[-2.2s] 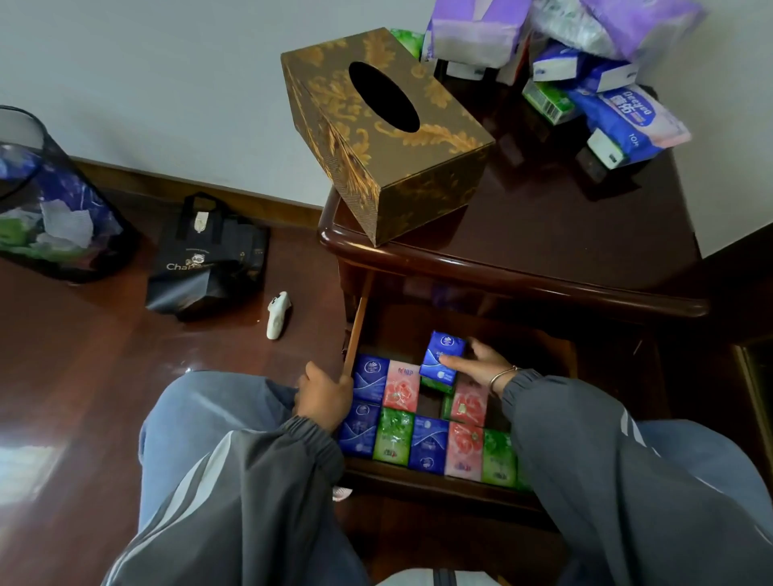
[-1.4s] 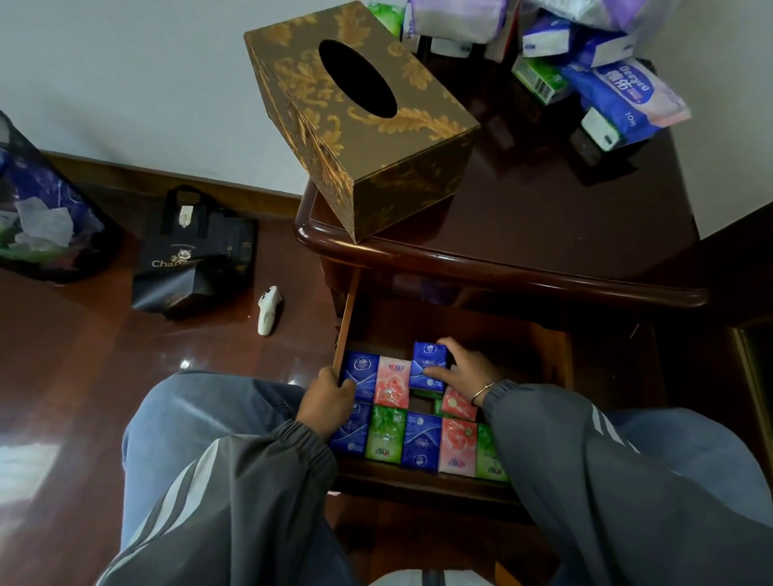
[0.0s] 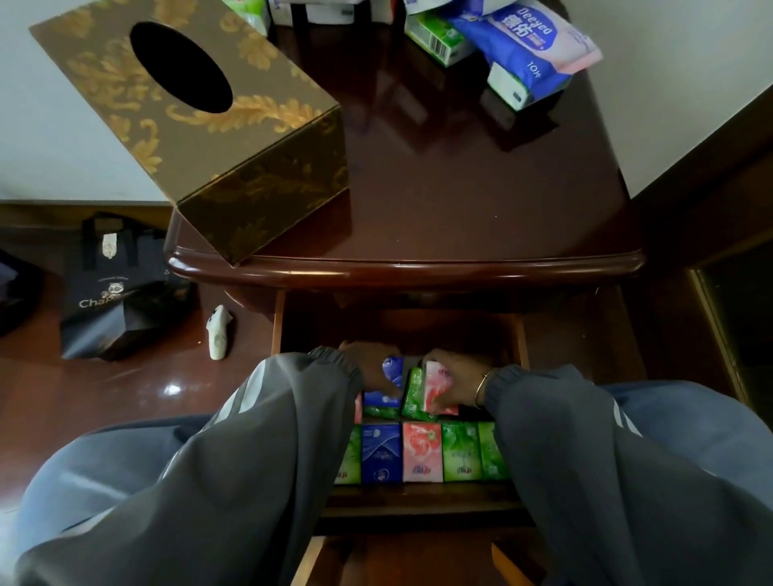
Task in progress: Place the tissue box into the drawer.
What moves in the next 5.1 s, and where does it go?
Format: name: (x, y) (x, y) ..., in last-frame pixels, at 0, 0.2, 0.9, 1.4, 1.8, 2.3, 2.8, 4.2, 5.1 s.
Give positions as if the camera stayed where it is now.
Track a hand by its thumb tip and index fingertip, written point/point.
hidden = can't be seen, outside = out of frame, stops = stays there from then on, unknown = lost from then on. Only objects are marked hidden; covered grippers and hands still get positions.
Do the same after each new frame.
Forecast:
gold patterned tissue box: (205, 118) (205, 118) (205, 118) (205, 118) (205, 118) (205, 118) (196, 103) (397, 378) (375, 327)
blue pocket tissue pack: (386, 381) (387, 384) (385, 395) (386, 396) (380, 401) stops
pink pocket tissue pack: (440, 387) (438, 383) (418, 394) (420, 394) (418, 404) stops
left hand: (404, 391)/(400, 351) (401, 399)/(394, 353) (384, 386)/(383, 357) (383, 384)/(378, 345) (344, 379)/(353, 354) (97, 181)/(74, 102) (93, 152)/(69, 124) (263, 405)/(258, 396) (282, 412)/(283, 400)
right hand: (433, 410)/(423, 370) (427, 407)/(419, 364) (418, 381)/(416, 363) (415, 382)/(422, 350) (397, 394)/(392, 362) (122, 211)/(186, 110) (185, 227)/(226, 114) (434, 368)/(447, 382) (416, 311)/(428, 315)

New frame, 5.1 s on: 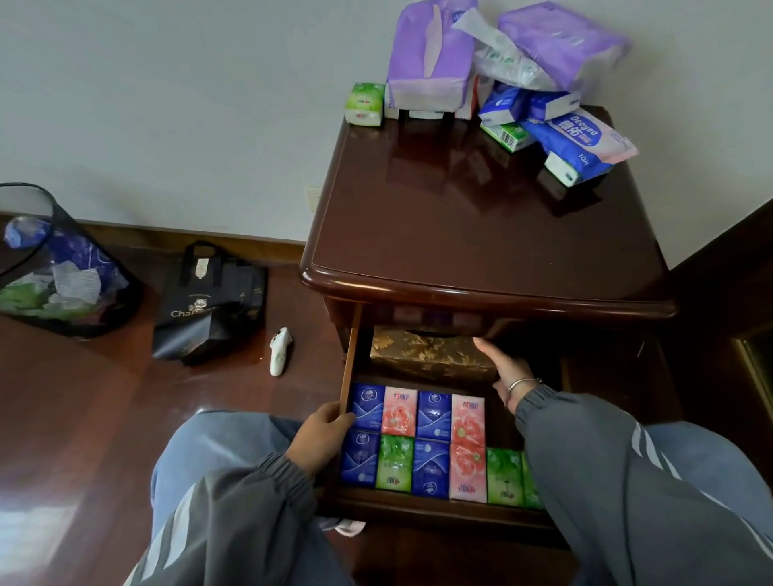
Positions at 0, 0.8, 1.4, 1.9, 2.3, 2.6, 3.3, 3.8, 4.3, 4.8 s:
gold patterned tissue box: (430, 353) (416, 357) (417, 355) (409, 356) (408, 359) (416, 359) stops
green pocket tissue pack: (365, 104) (365, 104) (365, 104) (365, 104) (365, 104) (365, 104) (365, 104) (365, 104) (369, 111) (366, 186)
left hand: (350, 413)/(348, 405) (356, 421)/(350, 404) (358, 426)/(350, 406) (355, 427)/(351, 407) (360, 426)/(352, 405) (360, 430)/(354, 411) (320, 249)/(322, 236) (357, 121)/(334, 102) (380, 122)/(368, 116) (385, 194)/(348, 164)
right hand: (470, 340)/(478, 348) (465, 379)/(479, 358) (469, 379)/(481, 351) (432, 377)/(421, 345) (428, 382)/(417, 348) (429, 410)/(406, 375) (564, 245)/(576, 212) (497, 226)/(510, 192) (495, 225)/(508, 190) (497, 226)/(511, 197)

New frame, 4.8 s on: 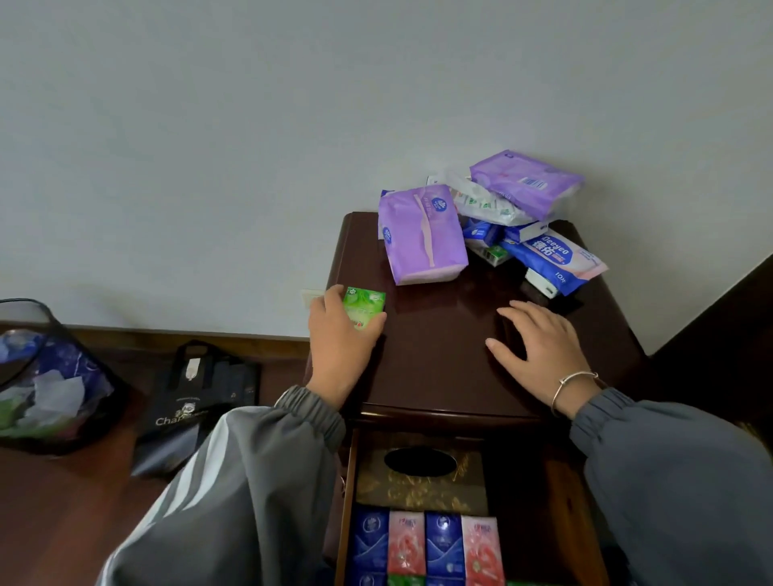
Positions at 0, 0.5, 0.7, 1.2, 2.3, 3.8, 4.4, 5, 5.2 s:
purple soft tissue pack: (423, 234) (423, 234) (423, 234) (428, 230) (505, 413) outside hidden hidden hidden
purple tissue pack with sheet sticking out: (525, 182) (515, 179) (524, 189) (531, 190) (581, 322) outside (547, 516) (527, 503) (526, 504)
left hand: (381, 314)/(344, 287) (379, 311)/(347, 286) (377, 307)/(349, 286) (397, 237)/(365, 251) (452, 377)/(461, 353) outside/(470, 582) (359, 554)/(327, 529) (373, 570)/(341, 548) (372, 575)/(344, 553)
right hand: (490, 340)/(499, 309) (504, 230)/(535, 169) (510, 243)/(529, 200) (554, 215)/(544, 214) (626, 420)/(653, 413) outside (562, 547)/(574, 557) (546, 530)/(566, 526) (548, 527)/(572, 524)

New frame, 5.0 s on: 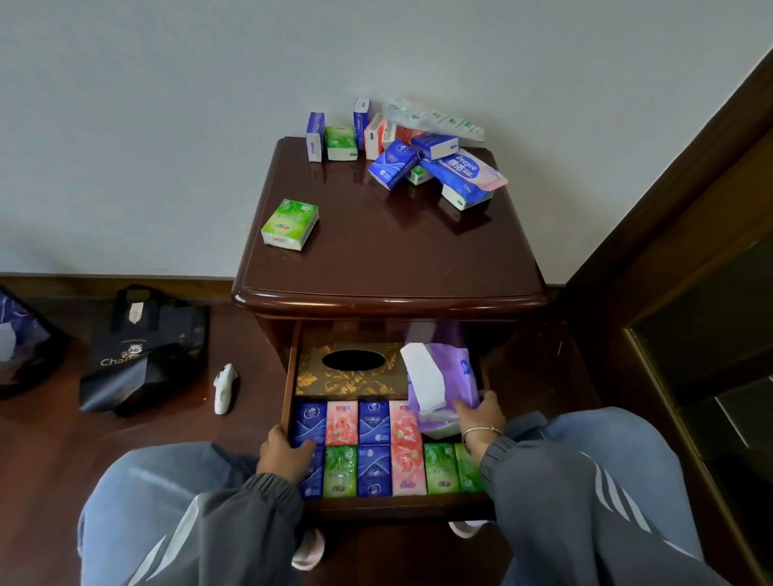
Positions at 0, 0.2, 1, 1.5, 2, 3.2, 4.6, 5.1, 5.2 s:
green pocket tissue pack: (290, 225) (290, 225) (290, 225) (290, 225) (290, 225) (306, 216) (259, 208) (276, 211) (284, 215)
green pocket tissue pack: (341, 143) (341, 143) (341, 143) (341, 143) (341, 143) (341, 143) hidden (350, 191) (351, 195)
blue pocket tissue pack: (315, 137) (315, 137) (315, 137) (315, 137) (315, 137) (315, 137) (321, 217) (323, 226) (323, 226)
blue pocket tissue pack: (361, 122) (361, 122) (361, 122) (361, 122) (361, 122) (361, 122) (361, 172) (345, 170) (345, 170)
blue pocket tissue pack: (393, 164) (393, 164) (393, 164) (393, 164) (393, 164) hidden (414, 194) stops
left hand: (311, 440)/(284, 430) (310, 444)/(287, 434) (312, 443)/(289, 434) (312, 444)/(289, 436) (299, 423)/(274, 408) (313, 220)/(288, 191) (270, 200)/(230, 183) (282, 206)/(252, 183) (286, 206)/(259, 181)
right hand: (454, 401)/(472, 399) (455, 398)/(475, 396) (448, 417)/(453, 411) (403, 441)/(401, 410) (392, 417)/(387, 408) (342, 161)/(341, 149) (330, 229)/(327, 213) (345, 217)/(342, 179) (351, 199)/(352, 172)

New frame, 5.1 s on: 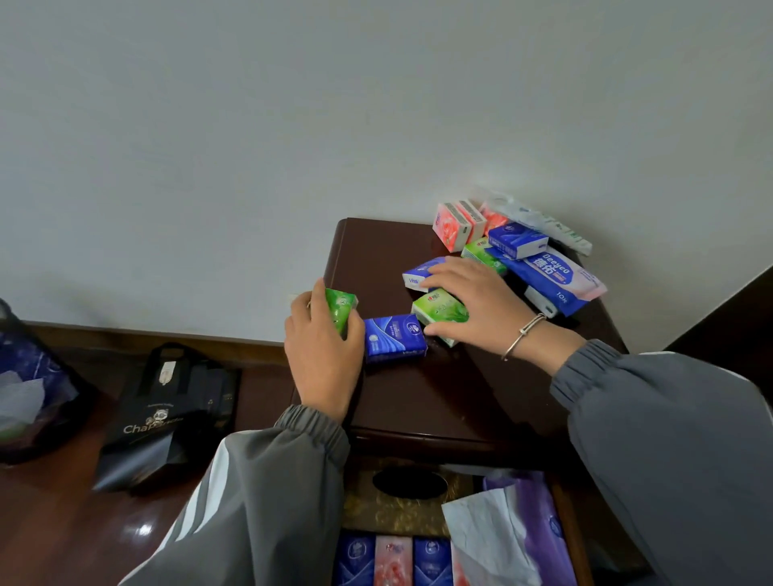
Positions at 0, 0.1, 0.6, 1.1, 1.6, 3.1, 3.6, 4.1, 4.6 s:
green pocket tissue pack: (339, 309) (347, 314) (348, 317) (348, 317) (348, 317) (348, 317) (348, 317) (346, 336) (446, 436)
green pocket tissue pack: (440, 312) (440, 316) (455, 326) (455, 326) hidden (447, 326) (341, 309) (337, 323) (483, 441)
blue pocket tissue pack: (394, 337) (394, 337) (402, 339) (396, 335) (397, 375) (283, 417) (252, 386) (240, 388) (289, 485)
blue pocket tissue pack: (424, 274) (424, 274) (424, 276) (430, 281) (485, 354) (306, 451) (270, 420) (259, 419) (298, 530)
left hand: (350, 311)/(318, 281) (354, 310)/(325, 280) (412, 360)/(392, 309) (410, 355)/(381, 306) (437, 397)/(383, 355) (311, 436)/(309, 420) (272, 404)/(275, 393) (258, 405)/(269, 395) (307, 519)/(316, 502)
right hand: (422, 329)/(419, 283) (430, 308)/(431, 275) (427, 292)/(408, 259) (444, 288)/(417, 262) (455, 368)/(488, 317) (428, 339)/(468, 305) (362, 323)/(322, 283) (352, 349)/(329, 310) (434, 448)/(435, 405)

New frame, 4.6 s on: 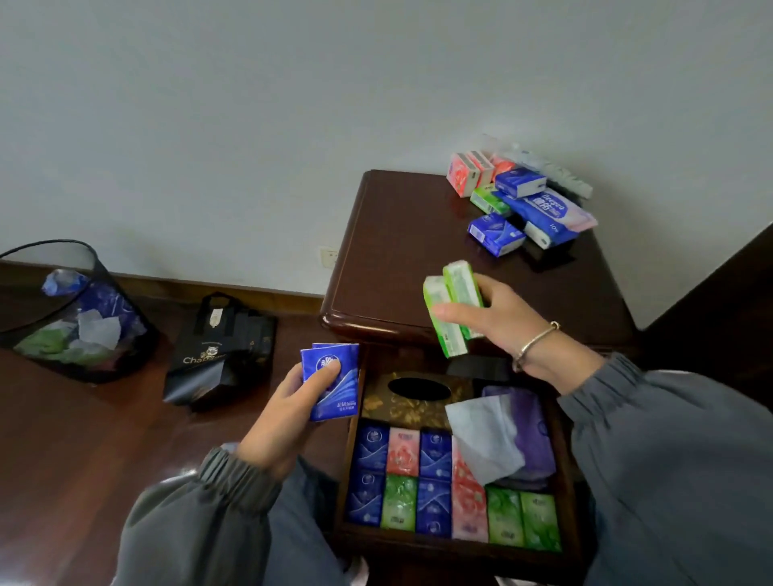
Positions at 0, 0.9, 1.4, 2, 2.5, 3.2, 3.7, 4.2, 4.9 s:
green pocket tissue pack: (443, 317) (466, 449) (463, 458) (458, 477) (465, 483) (401, 502) stops
green pocket tissue pack: (464, 296) (487, 431) (482, 437) (475, 457) (479, 459) (419, 488) (415, 494) (426, 492) (445, 485)
blue pocket tissue pack: (325, 349) hidden hidden hidden hidden hidden hidden hidden (366, 498)
blue pocket tissue pack: (331, 382) (384, 494) (375, 495) (374, 503) (367, 497) (367, 497) (367, 497) (373, 494) (375, 444)
left hand: (338, 367)/(344, 365) (396, 484)/(369, 458) (385, 480)/(384, 457) (378, 526)/(374, 487) (357, 467)/(350, 457) (358, 465)/(350, 454) (365, 471)/(351, 452) (379, 515)/(375, 454) (379, 428)/(375, 416)
right hand: (431, 311)/(435, 290) (456, 436)/(458, 426) (454, 443)/(461, 435) (447, 463)/(468, 453) (451, 473)/(472, 455) (401, 465)/(438, 467) (391, 488)/(422, 493) (419, 483)/(434, 483) (439, 477)/(447, 469)

